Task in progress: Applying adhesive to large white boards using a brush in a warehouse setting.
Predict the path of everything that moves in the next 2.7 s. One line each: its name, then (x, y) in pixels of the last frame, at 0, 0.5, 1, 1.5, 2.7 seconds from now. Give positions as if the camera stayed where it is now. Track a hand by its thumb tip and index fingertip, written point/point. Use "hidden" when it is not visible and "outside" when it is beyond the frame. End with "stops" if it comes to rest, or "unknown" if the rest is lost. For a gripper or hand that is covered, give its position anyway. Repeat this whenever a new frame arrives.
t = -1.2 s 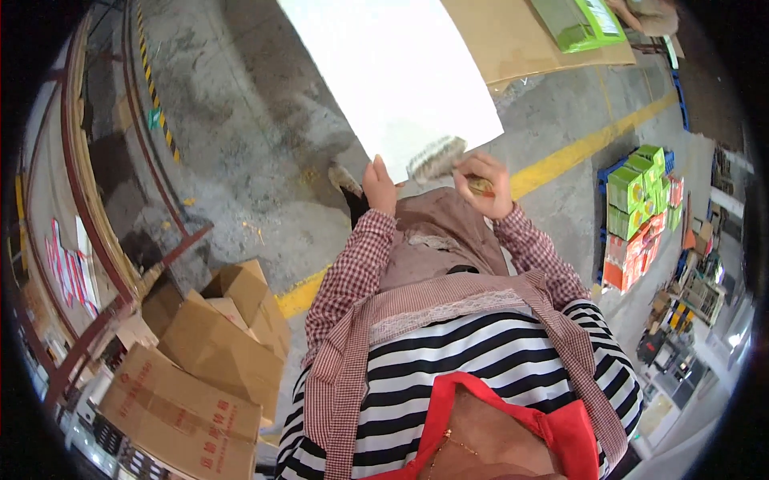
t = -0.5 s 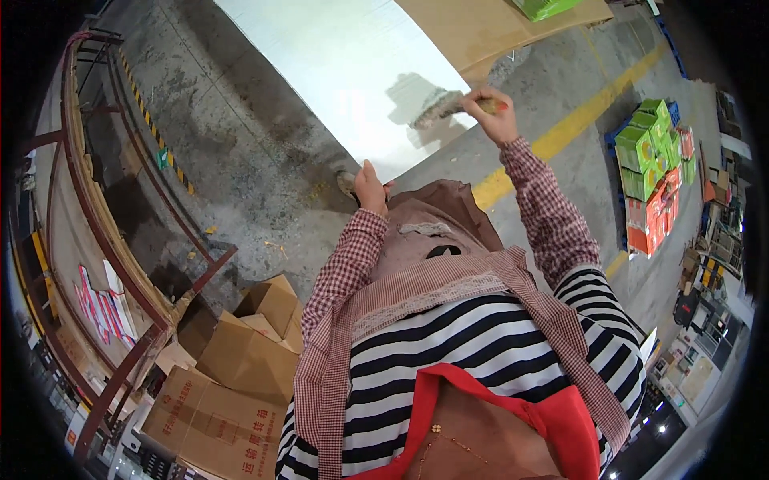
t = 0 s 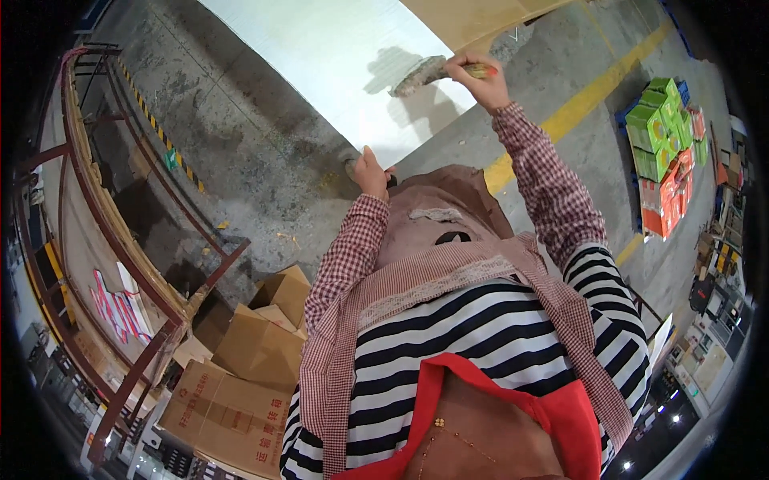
wide adhesive brush with wooden handle: (437, 71) (477, 124) (449, 137) (433, 128) (418, 44)
left hand: (365, 149)/(381, 155) (359, 149)/(377, 155) (359, 147)/(376, 152) (362, 145)/(377, 148) (328, 183)/(341, 182)
right hand: (450, 73)/(453, 74) (487, 125)/(492, 127) (455, 148)/(461, 147) (444, 137)/(448, 136) (417, 39)/(420, 42)

